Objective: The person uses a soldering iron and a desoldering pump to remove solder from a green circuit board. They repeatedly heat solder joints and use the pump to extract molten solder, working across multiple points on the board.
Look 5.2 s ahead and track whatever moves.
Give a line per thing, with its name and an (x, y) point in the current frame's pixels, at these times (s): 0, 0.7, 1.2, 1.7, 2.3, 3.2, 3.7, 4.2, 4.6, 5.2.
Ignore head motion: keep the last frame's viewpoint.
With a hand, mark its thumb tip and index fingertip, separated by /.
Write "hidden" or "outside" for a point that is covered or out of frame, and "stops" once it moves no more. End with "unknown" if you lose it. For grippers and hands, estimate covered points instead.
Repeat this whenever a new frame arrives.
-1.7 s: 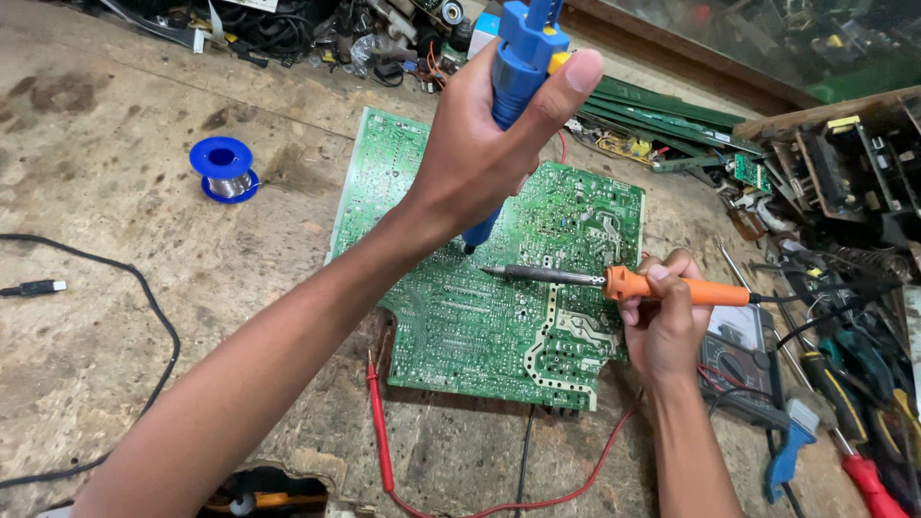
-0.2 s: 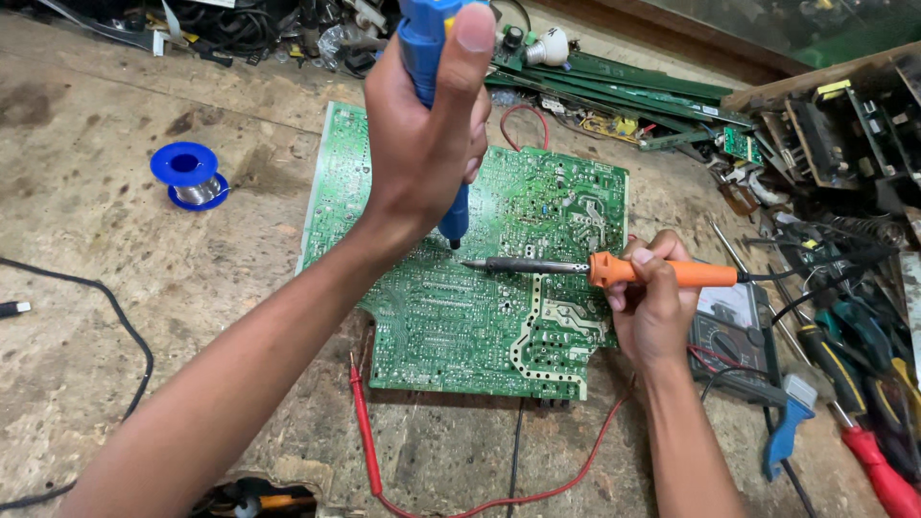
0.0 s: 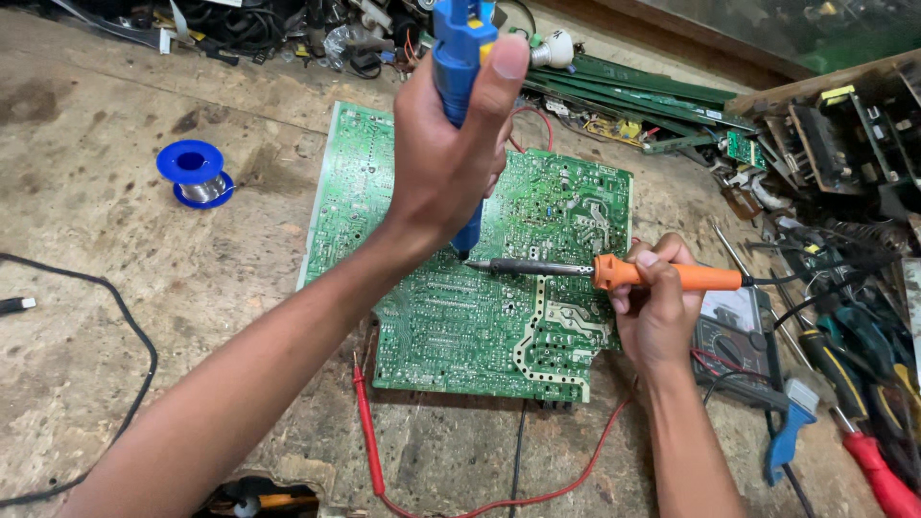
blue desoldering pump: (459, 79) (480, 103) (509, 122) (505, 189) (442, 327) (426, 374) (446, 391) (395, 234) outside (472, 28)
orange-handled soldering iron: (612, 272) (610, 272) (623, 273) (750, 229) (664, 227) (588, 270) (594, 277) (707, 228) (626, 265) (612, 273)
left hand: (510, 64)/(494, 98) (543, 100)/(521, 124) (577, 127)/(537, 129) (525, 191)/(488, 173) (425, 294)/(436, 308) (437, 345)/(443, 358) (484, 350)/(474, 390) (441, 250)/(399, 227) unknown
right hand: (645, 257)/(661, 274) (644, 257)/(661, 275) (660, 257)/(673, 273) (816, 247)/(771, 228) (723, 253)/(692, 260) (614, 310)/(595, 315) (623, 329)/(598, 330) (741, 253)/(724, 246) (658, 259)/(668, 269) (646, 265)/(660, 268)

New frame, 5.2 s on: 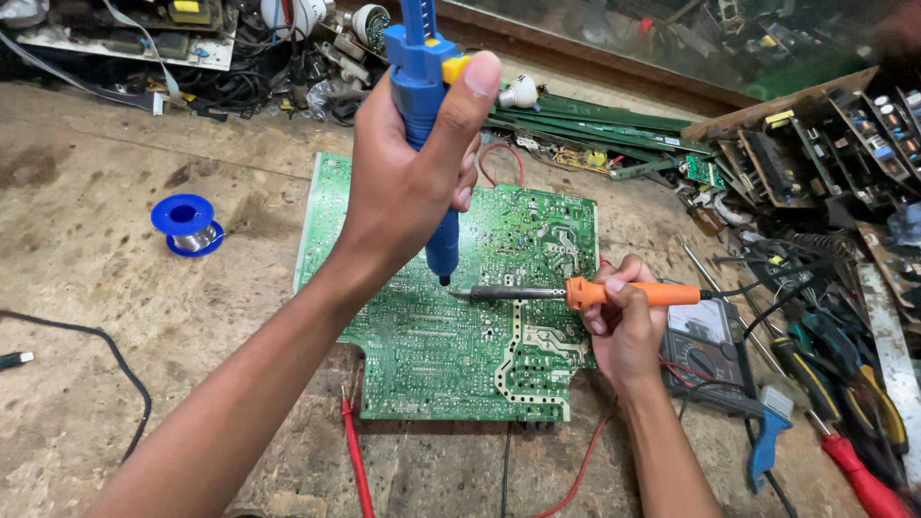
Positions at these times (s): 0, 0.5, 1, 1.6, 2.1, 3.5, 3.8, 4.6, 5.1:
blue desoldering pump: (420, 104) (416, 107) (423, 114) (440, 138) (440, 151) (461, 202) (418, 332) (423, 356) (409, 377)
orange-handled soldering iron: (581, 294) (583, 294) (583, 294) (582, 292) (581, 291) (703, 246) (655, 242) (621, 250) (572, 265)
left hand: (490, 73)/(468, 113) (482, 79)/(469, 108) (486, 89)/(474, 116) (500, 123)/(476, 148) (490, 136)/(474, 157) (514, 218)/(464, 177) (408, 315)/(427, 313) (401, 339)/(419, 337) (418, 351)/(420, 359)
right hand: (611, 284)/(625, 287) (612, 287)/(626, 290) (611, 286)/(626, 288) (608, 282)/(627, 286) (607, 281)/(626, 288) (739, 263)/(717, 250) (715, 262)/(678, 257) (668, 271)/(646, 275) (605, 296)/(592, 301)

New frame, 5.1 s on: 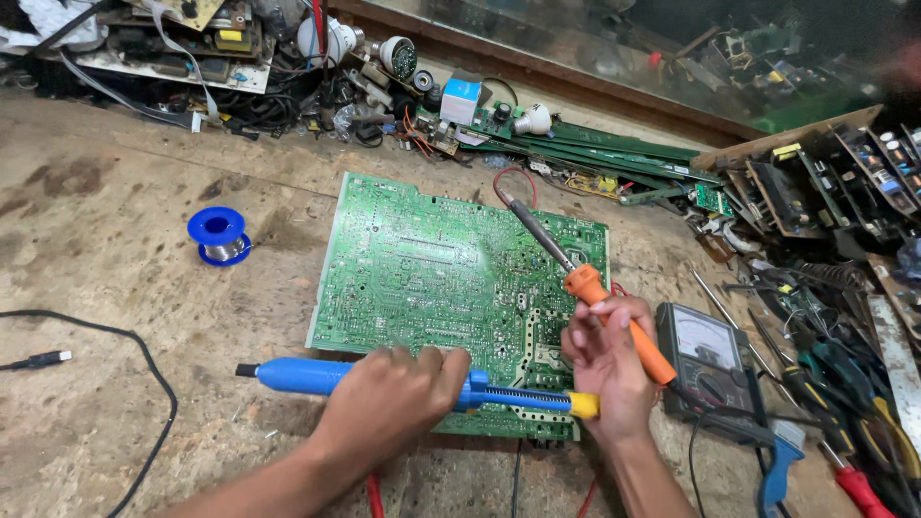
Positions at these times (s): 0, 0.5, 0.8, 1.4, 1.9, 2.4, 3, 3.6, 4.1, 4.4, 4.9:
blue desoldering pump: (424, 387) (436, 438) (429, 359) (428, 100) (464, 155) (453, 153) (449, 149) (452, 156) (447, 151) stops
orange-handled soldering iron: (586, 283) (567, 316) (627, 288) (603, 308) (598, 311) stops
left hand: (432, 363)/(434, 371) (472, 388)/(470, 433) (432, 344)/(440, 335) (504, 76)/(479, 125) (522, 140)/(503, 166) (502, 133)/(490, 170) (494, 132)/(486, 171) (495, 136)/(487, 171) (490, 132)/(483, 166) (489, 134)/(482, 170) (493, 143)/(479, 174)
right hand: (617, 314)/(604, 319) (590, 361)/(576, 361) (671, 315)/(646, 307) (632, 301)/(635, 311) (631, 302)/(624, 308) stops

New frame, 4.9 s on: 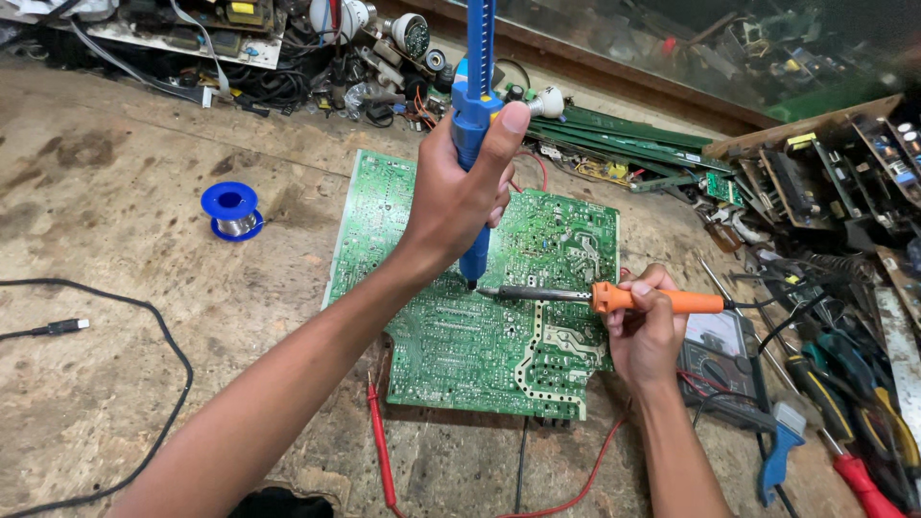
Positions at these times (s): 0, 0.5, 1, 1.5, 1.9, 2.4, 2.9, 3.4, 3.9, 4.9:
blue desoldering pump: (472, 127) (478, 134) (474, 151) (469, 124) (466, 141) (425, 327) (451, 334) (445, 342) (441, 363) (436, 306)
orange-handled soldering iron: (607, 296) (606, 296) (605, 298) (621, 294) (693, 257) (665, 256) (675, 257) (659, 255) (615, 270) (714, 260)
left hand: (519, 121)/(500, 154) (519, 122)/(508, 154) (514, 139)/(503, 165) (518, 119)/(500, 129) (521, 146)/(464, 117) (425, 312)/(428, 304) (438, 334)/(441, 325) (418, 322)/(433, 330) (415, 340)/(438, 346) (449, 304)/(434, 295)
right hand: (636, 288)/(639, 298) (639, 285)/(636, 294) (637, 284)/(637, 296) (649, 285)/(653, 293) (723, 274)/(711, 267) (697, 286)/(681, 285) (710, 289)/(693, 288) (699, 289)/(684, 292) (651, 304)/(635, 309) (752, 305)/(721, 294)

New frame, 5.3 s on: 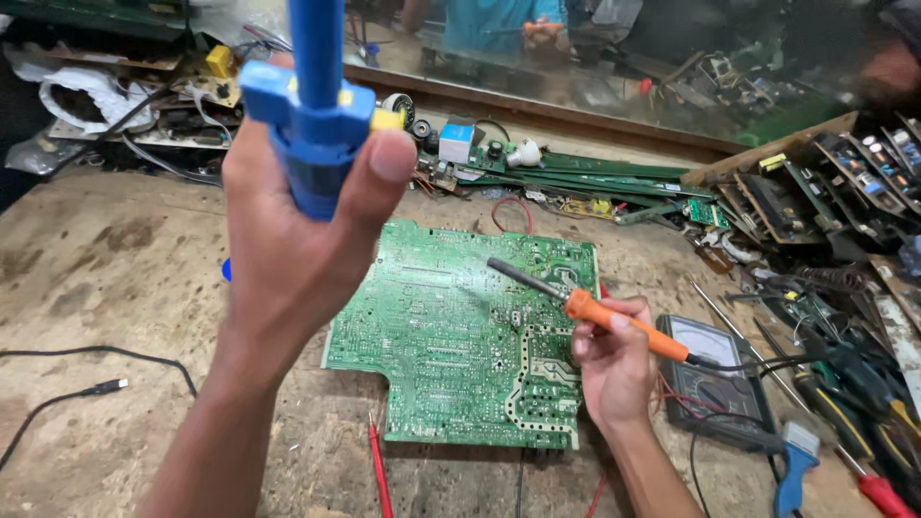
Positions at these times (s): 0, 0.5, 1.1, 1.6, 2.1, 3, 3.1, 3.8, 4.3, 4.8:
blue desoldering pump: (317, 158) (293, 136) (367, 167) (407, 187) (414, 190) (424, 195) (423, 196) (424, 213) (408, 218) (405, 176)
orange-handled soldering iron: (583, 305) (568, 323) (581, 332) (574, 333) (573, 337) (571, 344) (570, 343) (570, 343) (569, 342) (635, 298)
left hand: (407, 157)/(368, 147) (348, 109)/(335, 127) (394, 152)/(408, 166) (437, 170)/(444, 189) (445, 179)/(450, 193) (456, 191)/(457, 205) (453, 192)/(457, 205) (455, 205)/(456, 210) (436, 207)/(440, 224) (473, 188)/(410, 171)
right hand: (614, 319)/(614, 312) (600, 327)/(596, 326) (613, 323)/(611, 327) (604, 324)/(603, 328) (602, 330)/(601, 332) (601, 345)/(608, 344) (600, 344)/(608, 343) (600, 344)/(608, 343) (598, 344)/(599, 342) (662, 311)/(659, 310)

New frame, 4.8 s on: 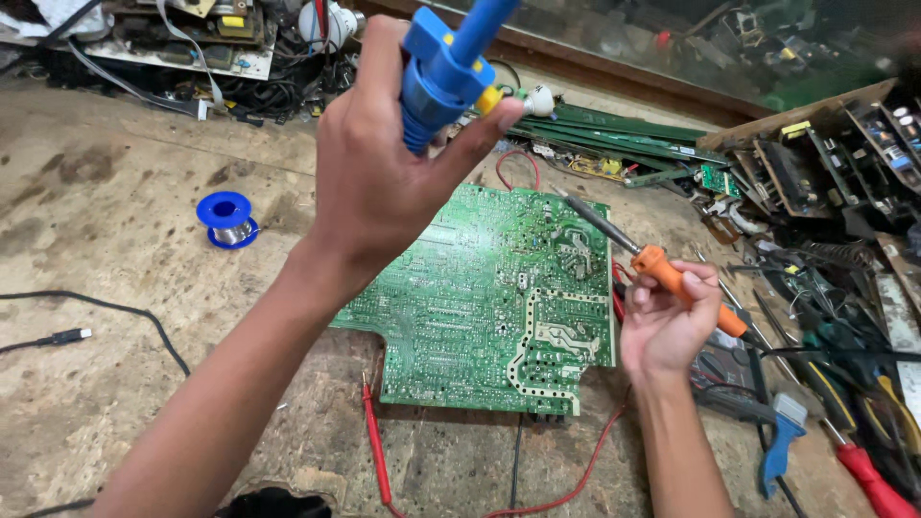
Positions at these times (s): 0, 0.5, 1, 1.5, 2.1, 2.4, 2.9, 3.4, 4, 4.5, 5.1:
blue desoldering pump: (432, 98) (377, 271) (424, 327) (432, 322) (433, 339) (422, 362) (422, 405) (413, 320) (391, 60) (440, 109) (435, 126)
orange-handled soldering iron: (653, 263) (669, 244) (625, 253) (637, 253) (618, 257) (580, 265) (529, 306) (652, 261) (617, 265) (599, 296) (596, 298)
left hand: (517, 118)/(436, 92) (381, 248)/(381, 252) (428, 309)/(426, 315) (431, 302)/(442, 307) (429, 316)/(428, 331) (422, 332)/(428, 352) (470, 371)/(456, 409) (410, 309)/(416, 302) (478, 41)/(432, 95) (493, 95)/(478, 111) (483, 109)/(487, 125)
right hand: (681, 279)/(678, 278) (740, 269)/(688, 248) (694, 276)/(646, 280) (702, 275)/(659, 281) (681, 277)/(639, 290) (624, 296)/(600, 306) (562, 344)/(547, 358) (687, 291)/(664, 292) (636, 272)/(641, 270) (618, 289)/(626, 298) (617, 291)/(628, 299)

